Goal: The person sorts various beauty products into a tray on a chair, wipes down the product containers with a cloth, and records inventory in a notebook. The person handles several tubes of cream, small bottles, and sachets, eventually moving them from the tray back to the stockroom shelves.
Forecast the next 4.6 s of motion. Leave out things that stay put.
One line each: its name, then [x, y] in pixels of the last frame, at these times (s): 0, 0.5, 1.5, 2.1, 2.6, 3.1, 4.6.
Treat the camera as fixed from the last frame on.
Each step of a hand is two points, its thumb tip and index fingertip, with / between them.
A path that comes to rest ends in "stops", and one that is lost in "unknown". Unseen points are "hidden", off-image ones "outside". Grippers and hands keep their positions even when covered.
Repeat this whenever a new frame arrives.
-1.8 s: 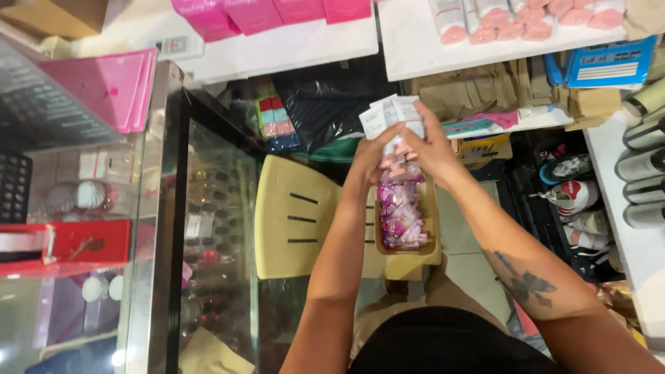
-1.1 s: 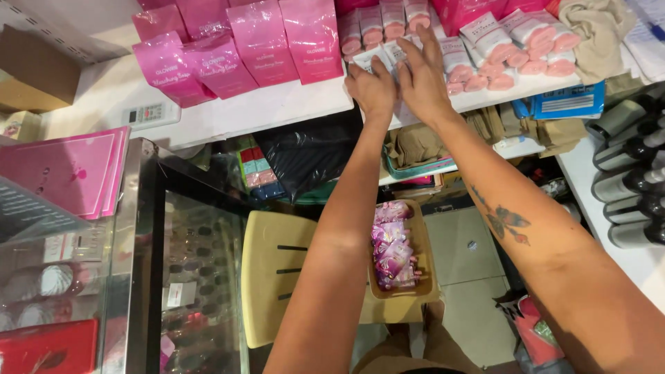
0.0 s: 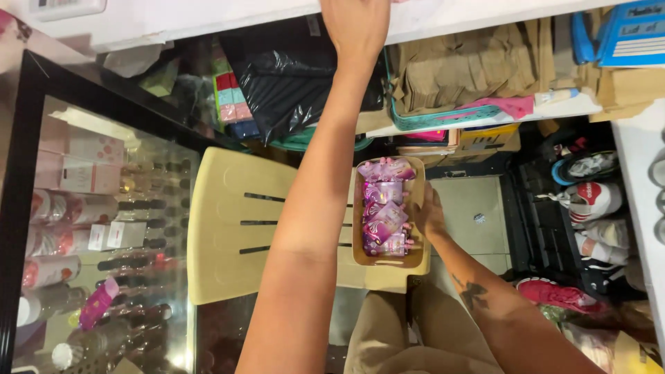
tan plastic tray: [390, 212] [386, 221] [391, 241] [327, 226] [187, 92] outside [272, 8]
purple spouted pouch: hidden hidden hidden hidden hidden [142, 53] [224, 23]
right hand: [413, 204]/[428, 180] [406, 207]/[418, 179] [438, 240]/[431, 221] [403, 200]/[394, 172] [314, 63]/[318, 23] outside outside

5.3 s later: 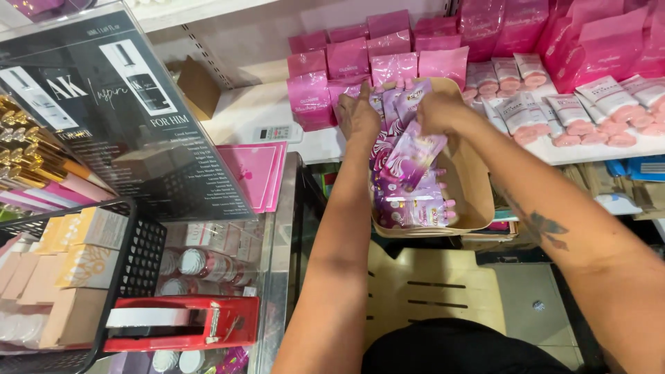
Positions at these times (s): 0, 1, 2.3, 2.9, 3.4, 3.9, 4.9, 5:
tan plastic tray: [428, 161] [427, 166] [428, 157] [433, 162] [427, 157] [421, 157] [417, 154] [418, 153]
purple spouted pouch: [414, 154] [423, 114] hidden hidden hidden hidden hidden hidden
purple spouted pouch: hidden [398, 164] [401, 126] [389, 114] [389, 109] [382, 109] hidden hidden
purple spouted pouch: hidden hidden hidden [438, 153] [432, 145] [412, 112] [415, 105] [415, 105]
left hand: [367, 112]/[364, 82] [366, 114]/[362, 80] [371, 106]/[360, 76] [390, 121]/[362, 79] [391, 115]/[363, 73] [384, 112]/[361, 76] [390, 110]/[405, 97] [392, 111]/[405, 97]
right hand: [429, 133]/[429, 125] [424, 105]/[421, 92] [410, 124]/[402, 112] [393, 114]/[381, 90] [439, 140]/[425, 109] [416, 101]/[405, 85] [409, 186]/[422, 163] [413, 180]/[420, 158]

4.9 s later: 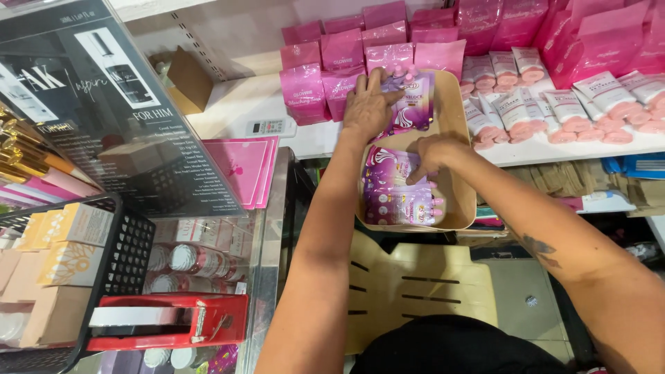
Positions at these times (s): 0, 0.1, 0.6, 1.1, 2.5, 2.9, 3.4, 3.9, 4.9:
purple spouted pouch: [395, 166] [395, 161] [423, 104] [419, 113] hidden hidden hidden hidden hidden
purple spouted pouch: hidden hidden [400, 180] [400, 180] [404, 140] [420, 120] [424, 127] [425, 110] [424, 112]
left hand: [389, 107]/[404, 94] [392, 109]/[404, 94] [408, 116]/[405, 95] [402, 120]/[409, 103] [405, 110]/[411, 104] [410, 125]/[407, 110] [405, 123]/[414, 103] [405, 125]/[405, 107] [408, 124]/[423, 102]
right hand: [411, 185]/[423, 161] [415, 178]/[421, 156] [436, 93]/[426, 80] [438, 95]/[431, 77] [425, 135]/[416, 118] [425, 103]/[413, 96] [432, 110]/[431, 110] [414, 93]/[425, 102] [430, 97]/[435, 82]

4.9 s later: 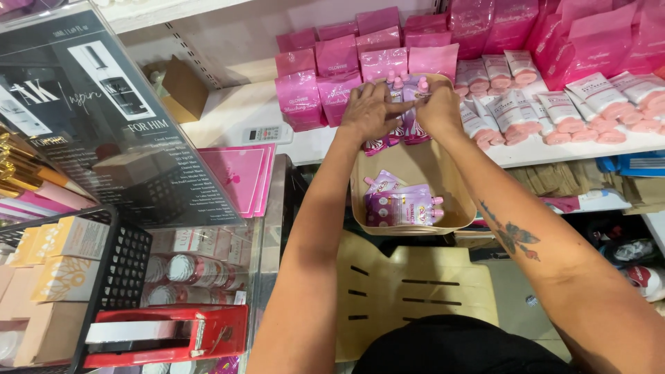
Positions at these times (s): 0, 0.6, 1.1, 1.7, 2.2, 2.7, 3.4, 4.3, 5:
purple spouted pouch with white dots: [400, 208] [391, 204] [392, 177] [399, 128] [390, 135] [385, 130] [380, 131] [377, 131] hidden
purple spouted pouch with swirl print: [382, 183] [382, 183] [382, 183] [382, 183] [382, 183] [382, 183] [382, 183] [411, 130] [401, 127]
left hand: [400, 126]/[414, 104] [398, 122]/[407, 99] [400, 110]/[406, 99] [410, 124]/[393, 87] [383, 118]/[389, 85] [374, 102]/[389, 80] [389, 136]/[398, 106] [384, 134]/[395, 98] [384, 125]/[386, 86]
right hand: [421, 99]/[426, 84] [420, 209]/[417, 190] [422, 171]/[408, 148] [417, 108]/[401, 88] [409, 124]/[393, 90] [412, 105]/[393, 92] [399, 121]/[413, 121] [409, 131]/[422, 114] [386, 122]/[398, 110]

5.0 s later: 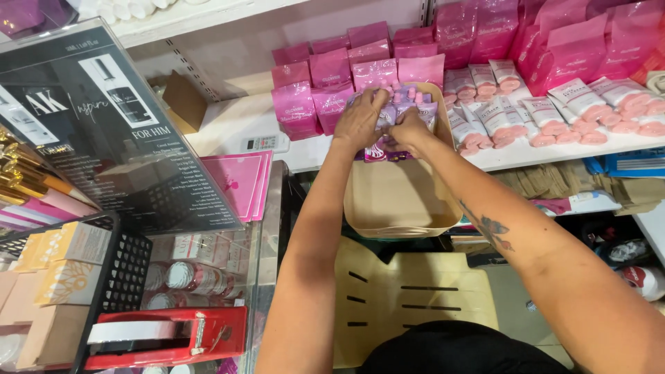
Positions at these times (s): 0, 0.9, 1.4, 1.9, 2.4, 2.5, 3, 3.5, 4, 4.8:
white tube with pink cap: hidden hidden hidden [456, 120] [457, 113] [460, 111] [463, 101] [410, 77] [378, 164] [366, 194]
white tube with pink cap: hidden hidden hidden [488, 106] [489, 103] [492, 102] [495, 97] [419, 120] [397, 192] [385, 194]
left hand: [384, 132]/[385, 94] [372, 121]/[374, 119] [370, 122]/[372, 117] [370, 123]/[369, 114] [369, 123]/[369, 111] [369, 125]/[367, 113] [367, 125]/[365, 114] [367, 124]/[365, 115] [362, 120]/[359, 119] [365, 121]/[363, 120]
right hand: [386, 129]/[397, 117] [455, 134]/[467, 105] [446, 136]/[472, 106] [447, 136]/[474, 107] [450, 132]/[472, 104] [454, 129]/[474, 101] [462, 122]/[481, 95] [400, 101]/[409, 85] [372, 177]/[385, 167] [359, 186]/[376, 173]

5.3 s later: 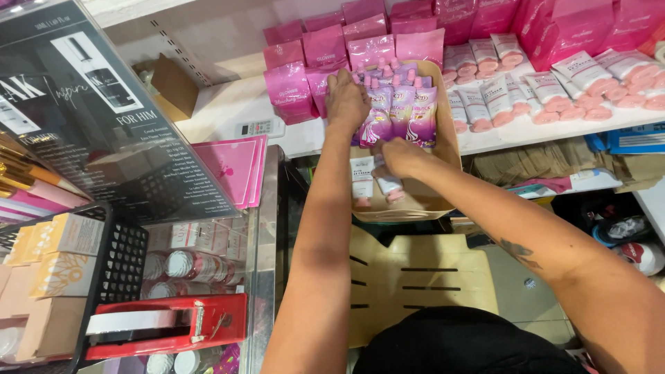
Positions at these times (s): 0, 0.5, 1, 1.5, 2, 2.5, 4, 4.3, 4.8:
white tube with pink cap: [388, 180] [387, 182] [399, 189] stops
white tube with pink cap: [475, 108] [475, 108] [475, 108] [475, 108] [475, 108] [472, 99] [391, 148] [385, 177] [385, 179]
white tube with pink cap: [497, 102] [497, 102] [497, 102] [497, 102] [497, 102] [497, 93] [409, 147] [407, 179] [427, 181]
left hand: [367, 101]/[364, 100] [364, 99]/[363, 98] [363, 100]/[362, 99] [364, 113]/[359, 100] [351, 158]/[335, 135] [350, 159]/[333, 134] [351, 162]/[341, 132] stops
right hand: [374, 179]/[382, 153] [366, 190]/[361, 157] [427, 136]/[443, 96] [451, 128]/[453, 99] [445, 129]/[448, 99] [461, 116]/[489, 91] [396, 165]/[406, 154] [403, 162]/[404, 161] [447, 144]/[456, 107]

